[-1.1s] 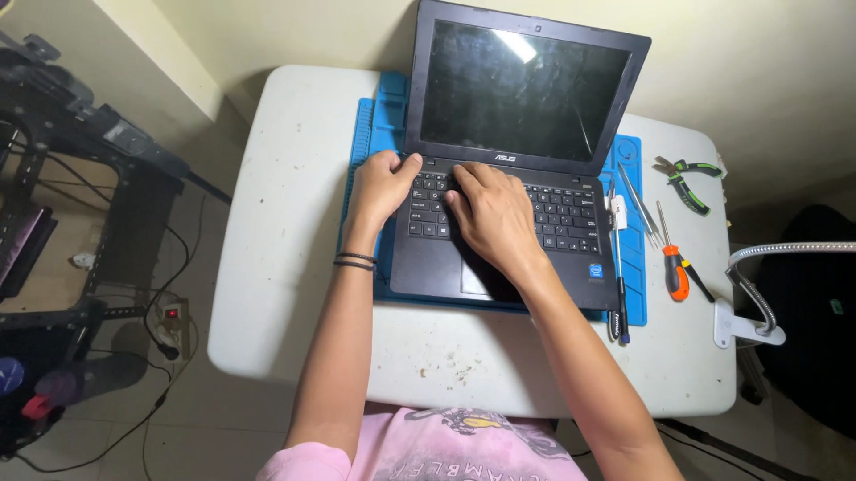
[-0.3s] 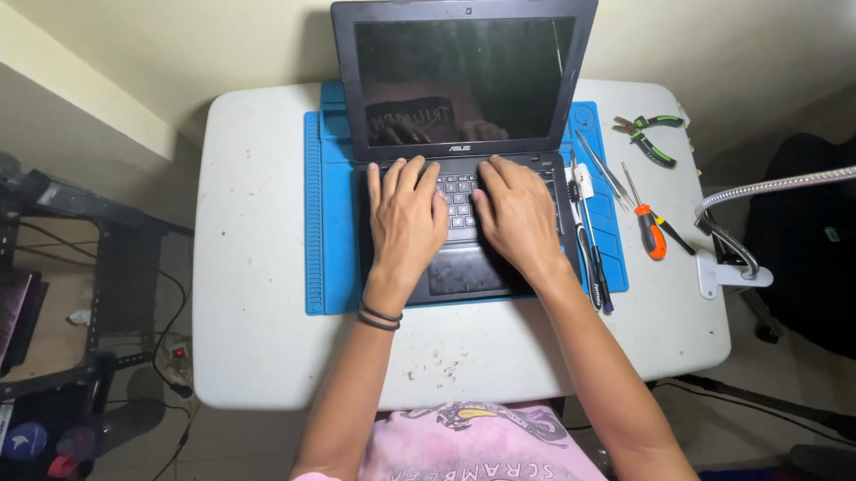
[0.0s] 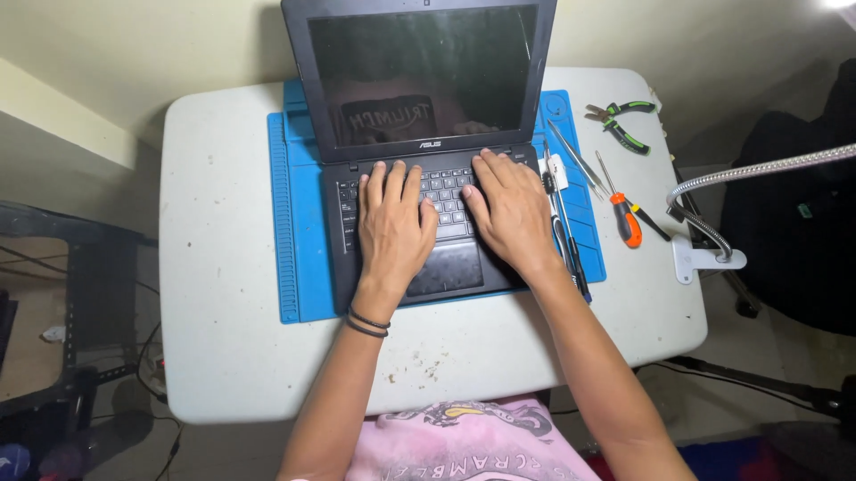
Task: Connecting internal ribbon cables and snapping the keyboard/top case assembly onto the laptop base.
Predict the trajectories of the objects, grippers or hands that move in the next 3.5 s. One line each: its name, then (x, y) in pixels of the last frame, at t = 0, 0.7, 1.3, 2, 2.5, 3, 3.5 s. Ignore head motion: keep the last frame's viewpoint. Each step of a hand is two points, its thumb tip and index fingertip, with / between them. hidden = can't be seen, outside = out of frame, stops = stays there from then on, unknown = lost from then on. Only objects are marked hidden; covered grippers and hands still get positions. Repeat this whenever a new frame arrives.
left hand: (425, 201)/(418, 170) (424, 244)/(402, 184) (410, 300)/(383, 209) (398, 312)/(391, 227) (408, 304)/(401, 265) (409, 304)/(400, 263) (415, 304)/(403, 248)
right hand: (463, 187)/(472, 160) (507, 203)/(523, 161) (494, 280)/(510, 194) (545, 294)/(533, 226) (548, 268)/(552, 223) (547, 226)/(551, 224) (549, 215)/(553, 230)

